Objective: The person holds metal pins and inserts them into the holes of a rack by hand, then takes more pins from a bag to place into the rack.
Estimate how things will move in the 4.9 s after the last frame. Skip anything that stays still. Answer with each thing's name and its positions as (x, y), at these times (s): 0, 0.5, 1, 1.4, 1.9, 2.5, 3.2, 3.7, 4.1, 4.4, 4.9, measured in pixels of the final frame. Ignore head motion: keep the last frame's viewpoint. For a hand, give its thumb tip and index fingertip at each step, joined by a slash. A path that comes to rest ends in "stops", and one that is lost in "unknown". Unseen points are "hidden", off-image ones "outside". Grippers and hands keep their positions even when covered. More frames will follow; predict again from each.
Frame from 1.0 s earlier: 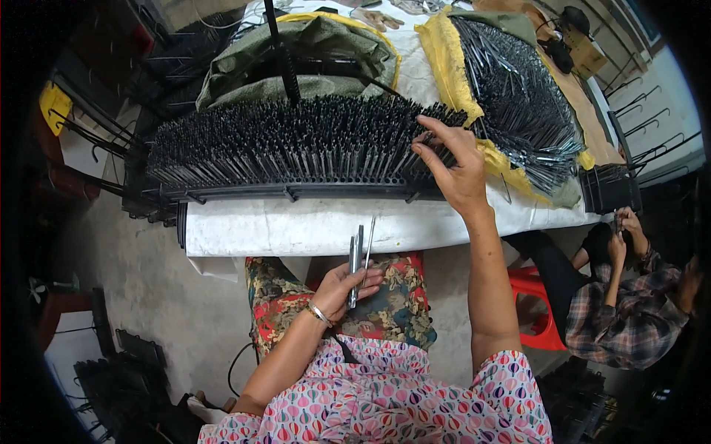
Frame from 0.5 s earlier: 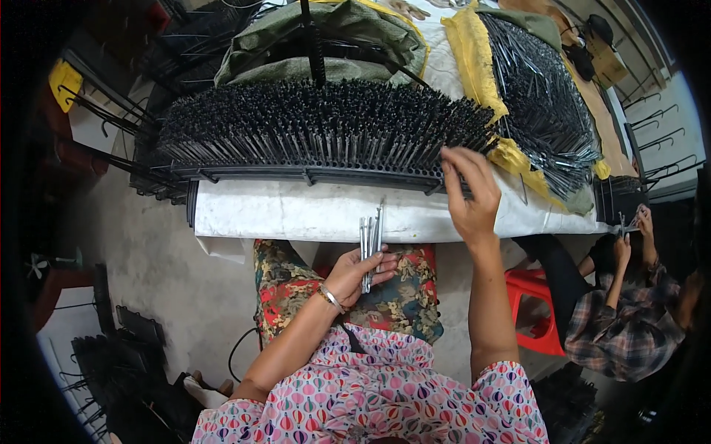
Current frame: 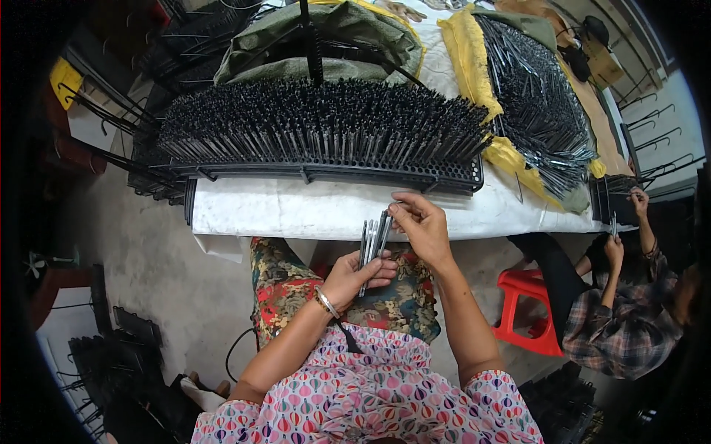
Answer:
few metal pins: (384, 231) (440, 159) (437, 145) (423, 151) hidden hidden hidden hidden hidden hidden hidden
few metal pins: hidden hidden hidden hidden hidden (377, 232) (462, 146) (450, 148) (446, 151) hidden hidden
right hand: (395, 208)/(396, 197) (462, 147)/(469, 134) (447, 134)/(454, 120) (425, 146)/(429, 134) (411, 203)/(413, 185) (386, 278)/(377, 268) (479, 137)/(480, 127) (459, 144)/(465, 126) (453, 150)/(456, 134) (396, 265)/(388, 249) (386, 284)/(376, 273)

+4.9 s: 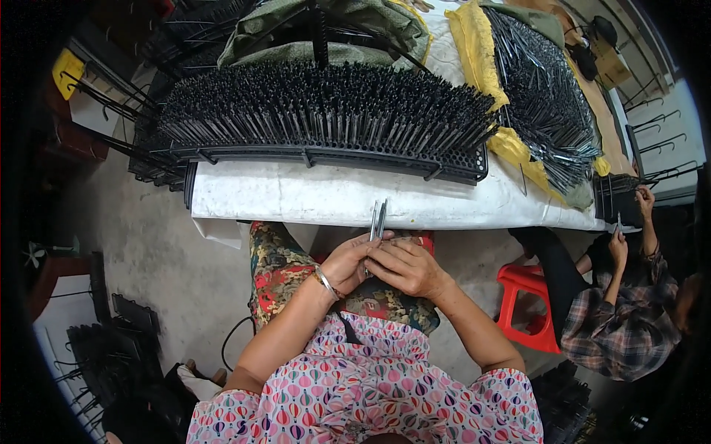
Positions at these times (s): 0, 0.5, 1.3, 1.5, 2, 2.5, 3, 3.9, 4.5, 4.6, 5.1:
bunch of metal pins: (377, 235) (376, 231) (480, 188) (493, 150) (475, 129) (473, 128) (476, 130) (476, 132) stops
right hand: (386, 272)/(376, 261) (391, 270)/(382, 258) (486, 190)/(491, 178) (506, 144)/(506, 133) (479, 120)/(481, 111) (477, 123)/(481, 117) (481, 127)/(485, 120) (476, 128)/(483, 122) (476, 126)/(483, 122) (477, 126)/(485, 120) (474, 131)/(479, 124)

